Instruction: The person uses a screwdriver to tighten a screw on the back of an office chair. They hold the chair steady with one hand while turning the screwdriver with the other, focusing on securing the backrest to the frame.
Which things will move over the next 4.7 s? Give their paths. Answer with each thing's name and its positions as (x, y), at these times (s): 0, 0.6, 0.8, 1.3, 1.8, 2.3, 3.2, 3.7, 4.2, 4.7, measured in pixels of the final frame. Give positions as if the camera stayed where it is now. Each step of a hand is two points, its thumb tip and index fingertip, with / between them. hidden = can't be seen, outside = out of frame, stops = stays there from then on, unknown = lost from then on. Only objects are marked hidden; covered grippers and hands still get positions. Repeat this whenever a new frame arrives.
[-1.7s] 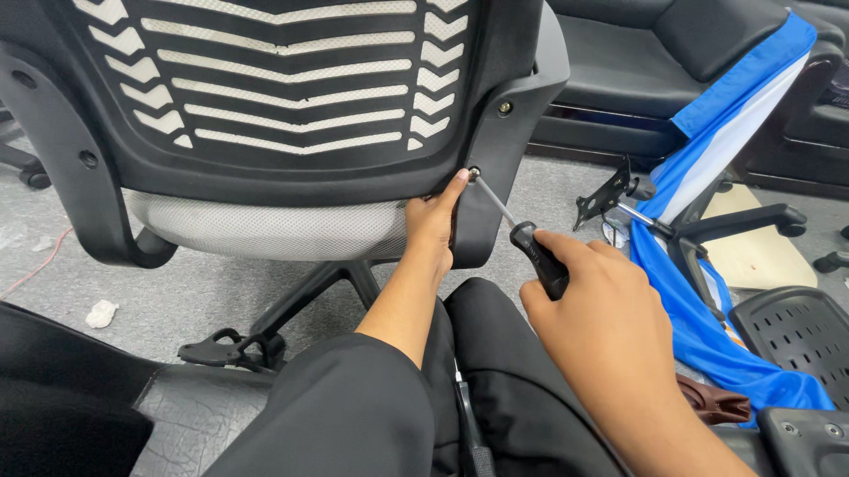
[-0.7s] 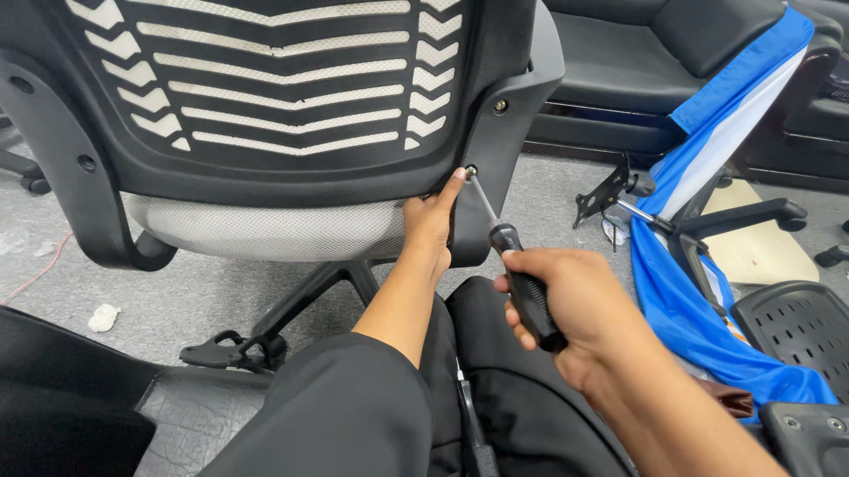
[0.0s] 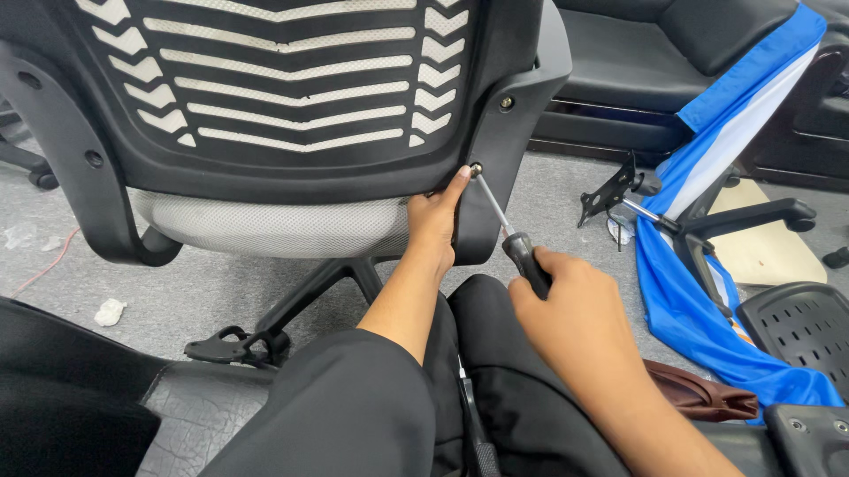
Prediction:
black-handled screwdriver: (521, 250) (513, 254) (518, 253) (507, 256) (524, 263) (583, 157) (535, 143) (533, 139) (577, 151) (556, 147)
left hand: (468, 171)/(461, 172) (468, 173)/(461, 173) (467, 174)/(460, 173) (467, 173)/(462, 174) (468, 172)/(460, 171) (469, 172)/(459, 172) (443, 172)/(451, 180) (444, 174)/(453, 180) (447, 175)/(453, 186) (459, 194)/(454, 203)
right hand: (523, 277)/(532, 266) (525, 247)/(497, 254) (526, 243)/(504, 254) (498, 270)/(508, 280) (517, 284)/(529, 271) (517, 202)/(558, 185) (476, 174)/(525, 163) (478, 173)/(522, 157) (513, 166)/(549, 162) (515, 162)/(523, 154)

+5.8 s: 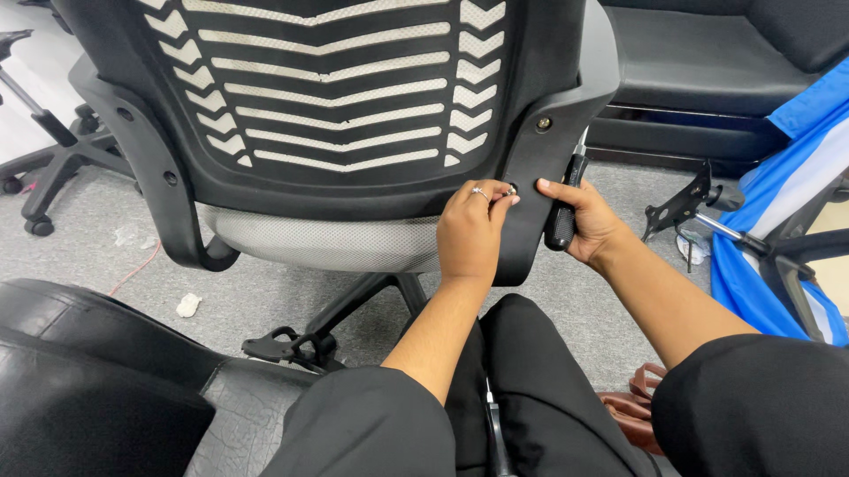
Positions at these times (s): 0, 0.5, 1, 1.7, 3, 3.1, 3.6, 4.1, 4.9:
left hand: (513, 196)/(505, 192) (519, 197)/(506, 193) (513, 200)/(513, 184) (517, 196)/(500, 188) (518, 197)/(509, 184) (520, 197)/(505, 190) (513, 198)/(509, 183) (512, 203)/(511, 178) (516, 202)/(507, 174)

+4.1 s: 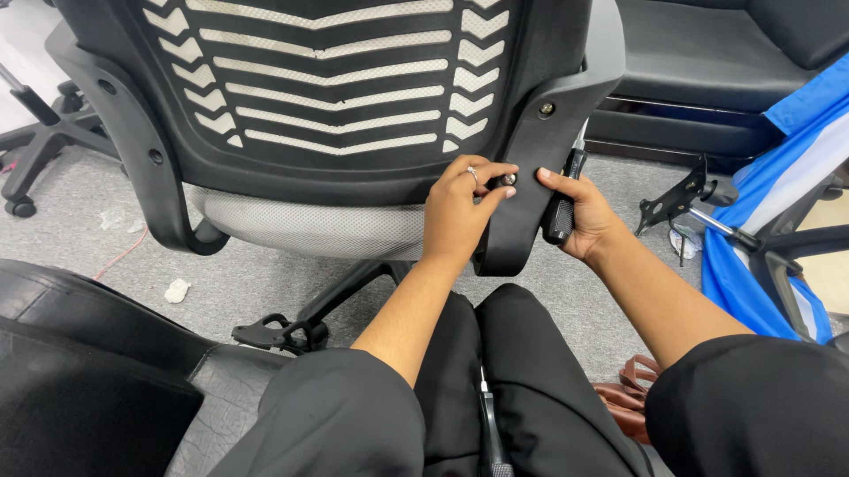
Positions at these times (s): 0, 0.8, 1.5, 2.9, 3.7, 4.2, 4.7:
left hand: (512, 193)/(513, 167) (516, 192)/(508, 162) (515, 190)/(509, 171) (511, 178)/(499, 176) (519, 179)/(502, 176) (513, 181)/(500, 179) (504, 188)/(502, 167)

